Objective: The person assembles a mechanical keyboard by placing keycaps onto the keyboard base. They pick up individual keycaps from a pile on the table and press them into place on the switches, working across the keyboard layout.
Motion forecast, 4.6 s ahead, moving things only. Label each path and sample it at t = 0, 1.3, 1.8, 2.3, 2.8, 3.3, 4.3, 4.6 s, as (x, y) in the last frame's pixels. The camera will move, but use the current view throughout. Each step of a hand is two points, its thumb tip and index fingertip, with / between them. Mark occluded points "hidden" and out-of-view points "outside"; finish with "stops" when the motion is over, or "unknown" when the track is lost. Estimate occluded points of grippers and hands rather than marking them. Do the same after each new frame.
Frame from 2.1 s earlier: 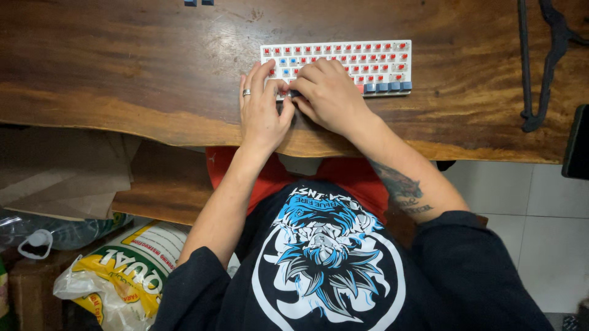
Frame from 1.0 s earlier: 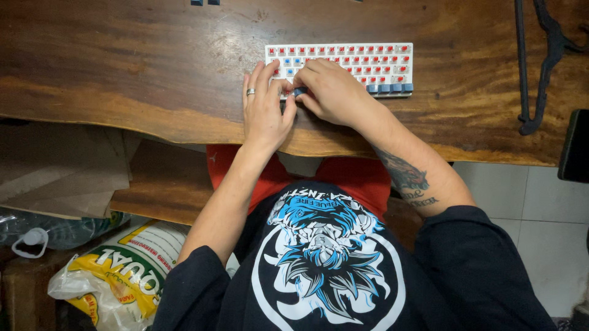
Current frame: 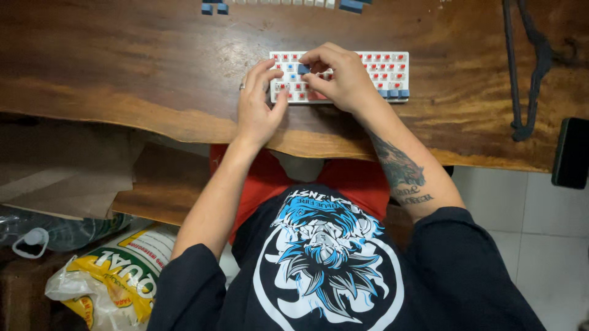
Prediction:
small dark blue keycap: (304, 69) (230, 11) (228, 4) stops
left hand: (284, 93)/(278, 74) (206, 55)/(198, 44) (204, 51)/(203, 44) (285, 89)/(282, 71) (299, 99)/(298, 87) (301, 96)/(300, 87) (307, 93)/(302, 81) (322, 99)/(321, 79)
right hand: (307, 78)/(306, 61) (234, 16)/(235, 4) (278, 30)/(283, 25) (311, 94)/(312, 79) (309, 99)/(310, 84) (306, 99)/(312, 81) (314, 97)/(317, 76) (352, 97)/(358, 79)

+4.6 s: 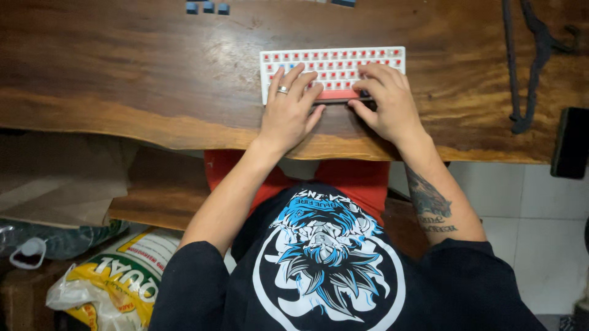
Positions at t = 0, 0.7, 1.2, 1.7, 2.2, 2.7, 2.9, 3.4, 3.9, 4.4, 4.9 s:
white mechanical keyboard: (333, 75) (326, 75) (327, 75) (328, 74) (328, 75) (281, 64) (283, 60) (279, 49) (276, 46) stops
left hand: (321, 109)/(320, 88) (346, 92)/(345, 82) (345, 91)/(345, 80) (348, 92)/(349, 77) (292, 112)/(275, 51) (255, 103)/(229, 53) (256, 99)/(232, 49) (259, 85)/(242, 47) (248, 81)/(239, 67) stops
right hand: (351, 105)/(357, 87) (355, 98)/(359, 80) (357, 98)/(359, 78) (356, 96)/(359, 79) (361, 105)/(380, 52) (321, 90)/(329, 43) (321, 86)/(329, 39) (288, 84)/(285, 41) (261, 83)/(259, 66) (255, 78)/(258, 63) (257, 78)/(262, 64)

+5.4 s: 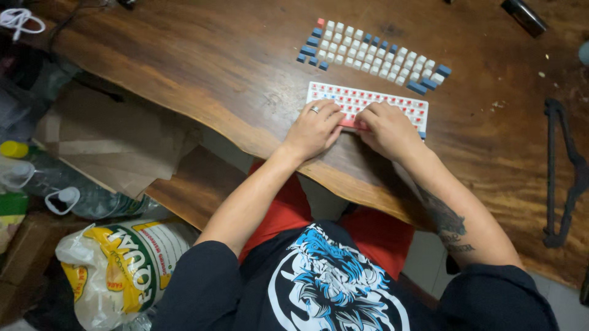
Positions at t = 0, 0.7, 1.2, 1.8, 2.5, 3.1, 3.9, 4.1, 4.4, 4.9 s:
left hand: (339, 129)/(342, 115) (366, 129)/(367, 115) (367, 129)/(369, 117) (366, 129)/(370, 117) (377, 134)/(380, 122) (378, 133)/(382, 118) (377, 133)/(381, 120) (379, 133)/(381, 121) (380, 132)/(383, 120) (378, 133)/(388, 121)
right hand: (360, 132)/(362, 124) (371, 131)/(375, 122) (369, 131)/(374, 121) (375, 134)/(379, 123) (384, 135)/(393, 128) (380, 133)/(391, 124) (376, 136)/(389, 127) (376, 135)/(389, 127) (381, 135)/(390, 124) (385, 135)/(395, 122)

